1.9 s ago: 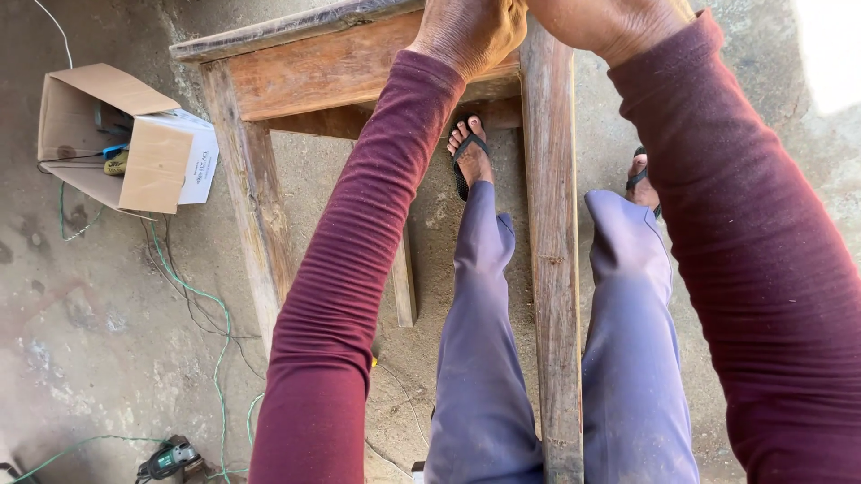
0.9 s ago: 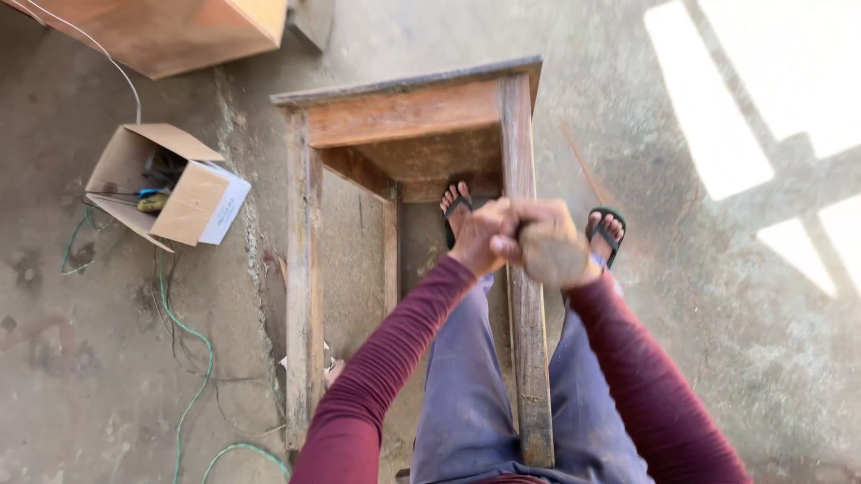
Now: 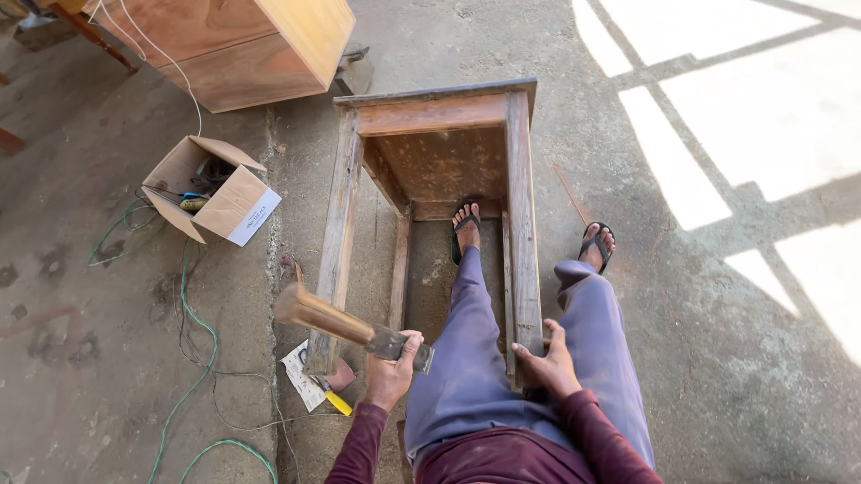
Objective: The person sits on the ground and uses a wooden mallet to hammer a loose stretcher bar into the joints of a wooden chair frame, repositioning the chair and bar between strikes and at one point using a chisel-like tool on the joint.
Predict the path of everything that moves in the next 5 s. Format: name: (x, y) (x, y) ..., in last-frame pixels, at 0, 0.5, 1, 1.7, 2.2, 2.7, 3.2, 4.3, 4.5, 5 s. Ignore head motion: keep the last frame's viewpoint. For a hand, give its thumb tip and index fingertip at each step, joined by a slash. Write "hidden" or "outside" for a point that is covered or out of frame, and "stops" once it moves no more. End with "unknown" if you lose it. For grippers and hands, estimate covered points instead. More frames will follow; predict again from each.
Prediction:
large chisel with wooden handle: (357, 331) (381, 339) (421, 321) (395, 368) (343, 371) (355, 341) (397, 272) (523, 112) (522, 109) (521, 120)
wooden chair frame: (433, 208) (440, 218) (443, 205) (432, 201) (454, 222) (454, 210) (440, 206) stops
left hand: (419, 339)/(422, 338) (438, 342)/(441, 344) (469, 335)/(472, 340) (449, 369)/(454, 374) (406, 377)/(411, 380) (412, 351)/(417, 354) (448, 283)/(454, 286) (491, 135)/(490, 132) (493, 129)/(493, 123) (494, 152)/(490, 150)
right hand: (517, 345)/(546, 317) (511, 373)/(545, 340) (523, 368)/(540, 346) (511, 315)/(506, 319) (540, 336)/(534, 340) (546, 344)/(550, 339) (555, 341)/(564, 331) (510, 72)/(518, 51) (506, 66)/(509, 66) (488, 97)/(491, 105)

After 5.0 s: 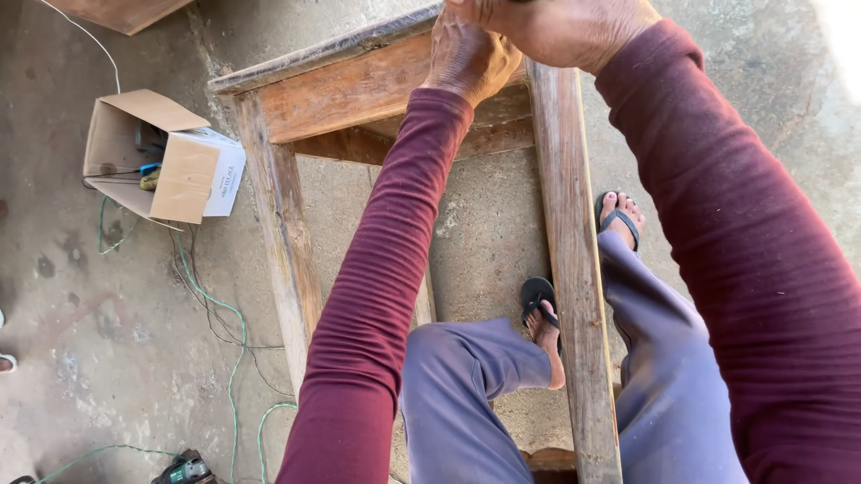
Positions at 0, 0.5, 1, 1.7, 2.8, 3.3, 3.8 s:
large chisel with wooden handle: (544, 14) (543, 42) (583, 173) (565, 391) (547, 380) outside (493, 483)
left hand: (506, 29)/(497, 24) (518, 83)/(524, 43) (558, 172)/(546, 141) (554, 315)/(552, 301) (550, 308)/(559, 287) (561, 375)/(571, 358) (535, 367)/(551, 346)
right hand: (446, 23)/(462, 16) (457, 86)/(486, 75) (478, 215)/(523, 204) (489, 419)/(521, 414) (493, 429)/(521, 422) outside outside

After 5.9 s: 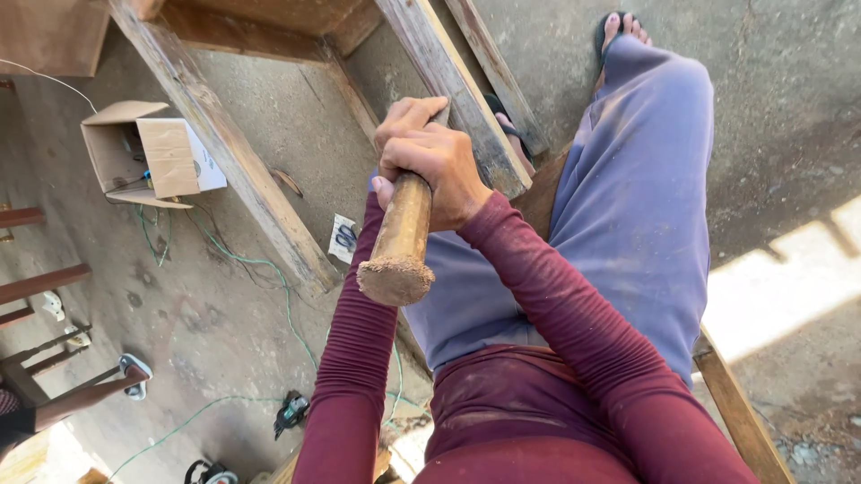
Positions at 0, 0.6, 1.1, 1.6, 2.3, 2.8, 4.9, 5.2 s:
large chisel with wooden handle: (410, 199) (462, 272) (433, 238) (419, 174) (477, 289) (439, 268) (445, 236) (456, 287)
left hand: (377, 188)/(387, 174) (483, 232)/(491, 189) (445, 177)/(449, 147) (391, 169)/(399, 153) (499, 207)/(502, 180) (413, 237)/(427, 228) (461, 212)/(482, 159) (504, 230)/(502, 185)
right hand: (379, 184)/(397, 173) (430, 256)/(450, 245) (402, 222)/(423, 214) (390, 170)/(408, 155) (446, 268)/(467, 266) (417, 248)/(437, 243) (417, 225)/(437, 217) (435, 266)/(455, 261)

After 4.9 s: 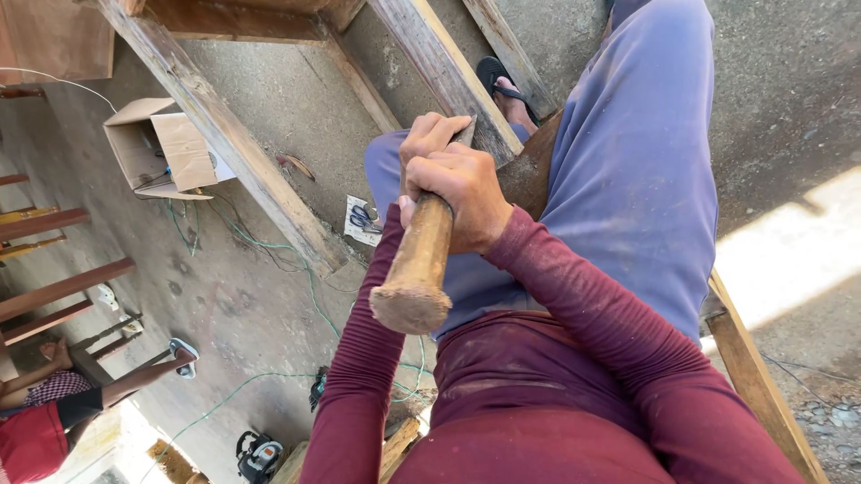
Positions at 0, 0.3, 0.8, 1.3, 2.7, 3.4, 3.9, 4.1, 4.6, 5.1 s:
large chisel with wooden handle: (432, 215) (451, 265) (443, 270) (441, 232) (491, 293) (476, 124) (517, 169) (428, 22) outside (457, 69)
left hand: (444, 190)/(463, 132) (497, 202)/(492, 155) (482, 214)/(475, 136) (477, 177)/(471, 125) (484, 202)/(483, 185) (476, 103)/(468, 104) (496, 127)/(490, 126) (443, 37)/(432, 36) outside (462, 67)/(451, 55)
right hand: (403, 207)/(421, 197) (426, 246)/(444, 239) (416, 252)/(429, 239) (411, 220)/(428, 214) (426, 274)/(443, 270) (381, 201)/(408, 174) (410, 213)/(435, 202) (337, 123)/(361, 100) (316, 59)/(338, 51) (353, 160)/(380, 131)

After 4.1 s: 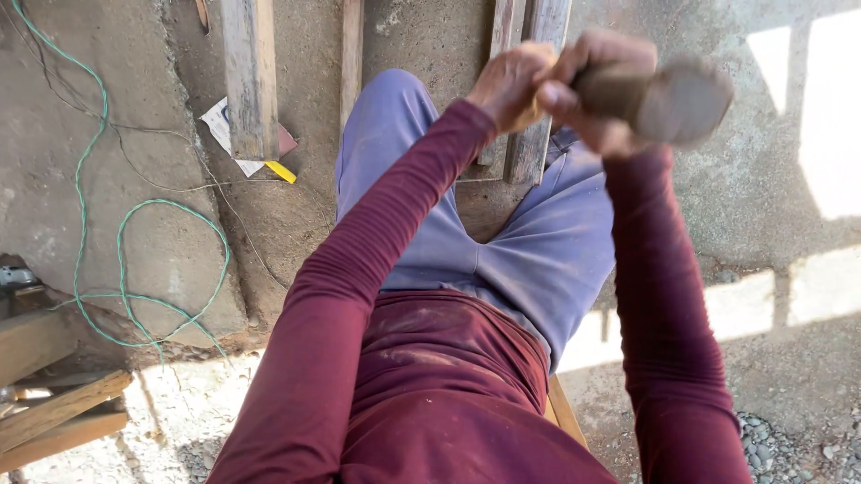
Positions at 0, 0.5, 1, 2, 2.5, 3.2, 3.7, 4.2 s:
large chisel with wooden handle: (608, 91) (633, 22) (593, 137) (667, 32) (610, 146) (602, 136) (595, 62) (584, 100)
left hand: (552, 88)/(547, 78) (552, 44)/(556, 46) (539, 119)/(544, 105) (564, 52)/(573, 43) (559, 101)/(557, 90) (533, 136)/(539, 136) (539, 79)/(546, 62) (556, 104)/(549, 83)
right hand: (543, 94)/(562, 97) (566, 30)/(556, 33) (524, 133)/(548, 131) (599, 36)/(605, 49) (552, 128)/(571, 120) (528, 140)/(556, 141) (538, 63)/(548, 68) (516, 111)/(545, 110)

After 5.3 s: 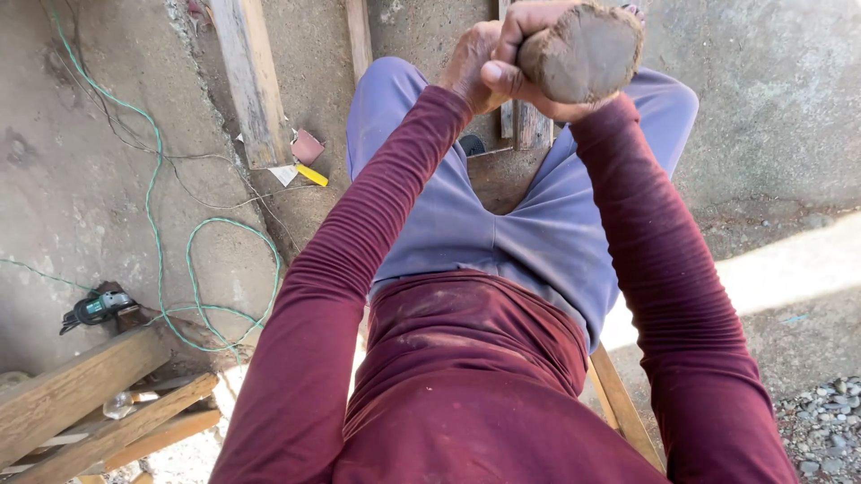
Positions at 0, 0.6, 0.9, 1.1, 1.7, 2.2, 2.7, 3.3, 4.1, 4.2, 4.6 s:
large chisel with wooden handle: (552, 56) (567, 38) (569, 45) (557, 85) (570, 135) (576, 41) (551, 107) (531, 159) (540, 256) (555, 233) (574, 22)
left hand: (537, 68)/(529, 50) (525, 74)/(530, 65) (534, 65)/(529, 48) (540, 90)/(530, 71) (523, 137)/(527, 128) (517, 53)/(529, 44) (533, 109)/(524, 95) (524, 121)/(529, 111) (532, 187)/(533, 177) (533, 175)/(537, 166) (535, 40)/(536, 34)
right hand: (481, 72)/(511, 67) (499, 73)/(524, 72) (498, 69)/(523, 68) (485, 101)/(518, 101) (498, 138)/(520, 138) (514, 53)/(518, 53) (481, 121)/(513, 114) (481, 154)/(510, 150) (500, 237)/(524, 236) (505, 223)/(528, 220) (506, 46)/(526, 49)

